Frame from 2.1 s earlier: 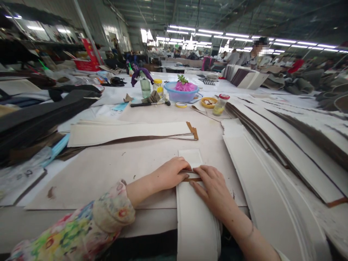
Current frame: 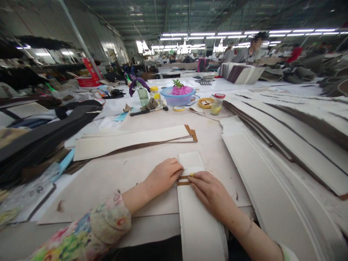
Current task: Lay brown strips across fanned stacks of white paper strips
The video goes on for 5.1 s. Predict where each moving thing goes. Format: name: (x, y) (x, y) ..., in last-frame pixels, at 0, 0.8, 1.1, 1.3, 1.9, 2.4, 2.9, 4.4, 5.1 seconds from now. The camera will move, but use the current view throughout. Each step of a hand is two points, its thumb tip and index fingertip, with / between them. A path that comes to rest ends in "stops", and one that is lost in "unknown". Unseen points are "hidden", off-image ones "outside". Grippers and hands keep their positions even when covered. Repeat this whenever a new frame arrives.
left hand: (181, 171)/(183, 173) (194, 174)/(198, 160) (192, 180)/(201, 171) (193, 177)/(199, 173) (194, 177)/(204, 178) (198, 181)/(204, 183) (197, 180)/(202, 182) (180, 184)/(184, 184) (192, 170)/(193, 167)
right hand: (194, 186)/(186, 180) (195, 189)/(188, 184) (196, 198)/(189, 193) (196, 198)/(188, 192) (198, 200)/(189, 192) (201, 197)/(195, 193) (200, 185)/(200, 167) (193, 188)/(185, 184) (195, 187)/(190, 183)

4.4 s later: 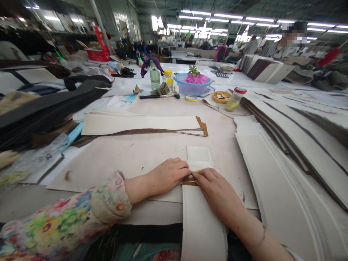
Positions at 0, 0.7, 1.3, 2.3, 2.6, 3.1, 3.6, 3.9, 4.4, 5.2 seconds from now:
small stack of white strips with brown ends: (202, 216) (203, 214) (202, 216) (202, 211) (201, 211) (202, 210) (201, 208) (202, 208) (200, 203) (200, 207)
left hand: (186, 176)/(190, 176) (200, 164)/(200, 161) (206, 168)/(212, 165) (198, 170)/(201, 166) (196, 170)/(197, 166) (192, 171)/(191, 166) (187, 172)/(190, 170) (186, 165)/(185, 167) (204, 153)/(200, 150) (206, 153)/(208, 154)
right hand: (199, 182)/(191, 176) (202, 181)/(196, 176) (204, 182)/(199, 181) (210, 174)/(206, 167) (201, 169)/(198, 163) (201, 170)/(196, 168) (202, 172)/(193, 170) (206, 173)/(197, 171) stops

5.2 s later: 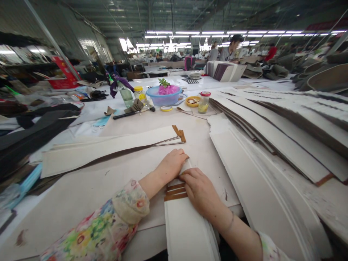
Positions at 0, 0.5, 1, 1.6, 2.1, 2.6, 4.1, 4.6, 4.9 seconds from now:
small stack of white strips with brown ends: (188, 221) (188, 221) (187, 212) (187, 214) (186, 218) (186, 220) (207, 235) hidden (150, 177)
left hand: (185, 161)/(189, 160) (180, 165)/(181, 159) (178, 165)/(176, 160) (172, 168)/(170, 162) (167, 170)/(171, 164) (178, 212)/(179, 187) (193, 258)/(192, 198) outside/(174, 241) unknown
right hand: (188, 182)/(179, 181) (186, 177)/(177, 173) (182, 162)/(177, 158) (178, 164)/(176, 162) (182, 166)/(176, 163) (183, 162)/(180, 162) (215, 220)/(203, 193) unknown

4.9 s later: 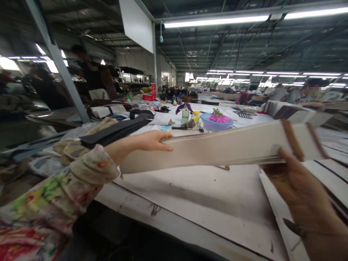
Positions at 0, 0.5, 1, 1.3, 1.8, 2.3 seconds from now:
small stack of white strips with brown ends: (215, 174) (183, 150) (170, 147) (174, 147) stops
thick fanned stack of white strips: (283, 210) (283, 210) (283, 210) (283, 210) outside outside

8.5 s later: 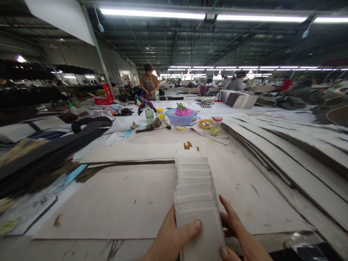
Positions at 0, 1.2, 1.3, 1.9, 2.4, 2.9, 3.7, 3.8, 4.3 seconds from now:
small stack of white strips with brown ends: (139, 152) (147, 142) stops
thick fanned stack of white strips: (197, 207) (193, 207) (195, 208) (199, 221) (200, 224) (202, 222) (204, 224) stops
pile of white strips with brown ends: (136, 162) (144, 149) stops
left hand: (200, 222)/(199, 198) (160, 152)/(165, 144) (164, 158)/(168, 150) (199, 220)/(195, 193) (203, 221)/(199, 202) (204, 211)/(209, 204) (204, 218)/(211, 209) (204, 218)/(211, 210) (205, 214)/(203, 213)
right hand: (219, 234)/(222, 194) (206, 220)/(208, 196) (206, 219)/(210, 194) (209, 223)/(210, 198) (211, 223)/(210, 216) (210, 221)/(213, 204) (210, 222)/(217, 197) (212, 220)/(217, 194) (213, 220)/(204, 198)

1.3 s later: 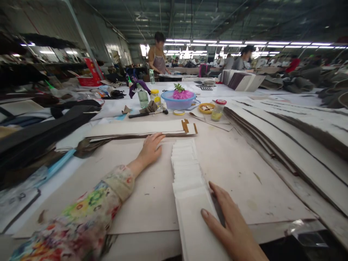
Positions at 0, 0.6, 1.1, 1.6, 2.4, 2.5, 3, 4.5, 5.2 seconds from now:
thick fanned stack of white strips: (194, 199) (199, 214) (200, 217) (202, 215) (203, 217) (205, 220) (205, 222) (197, 215) (198, 219)
left hand: (160, 146)/(164, 137) (198, 214)/(194, 185) (203, 216)/(199, 195) (205, 204)/(210, 197) (203, 211)/(212, 201) (204, 211)/(211, 202) (205, 208)/(203, 206) (186, 216)/(182, 209) (176, 190)/(174, 193)
right hand: (205, 211)/(209, 185) (209, 215)/(210, 190) (212, 217)/(211, 209) (210, 214)/(214, 196) (210, 214)/(218, 189) (213, 213)/(220, 187) (215, 214)/(205, 192) (198, 215)/(182, 206) (192, 223)/(183, 206)

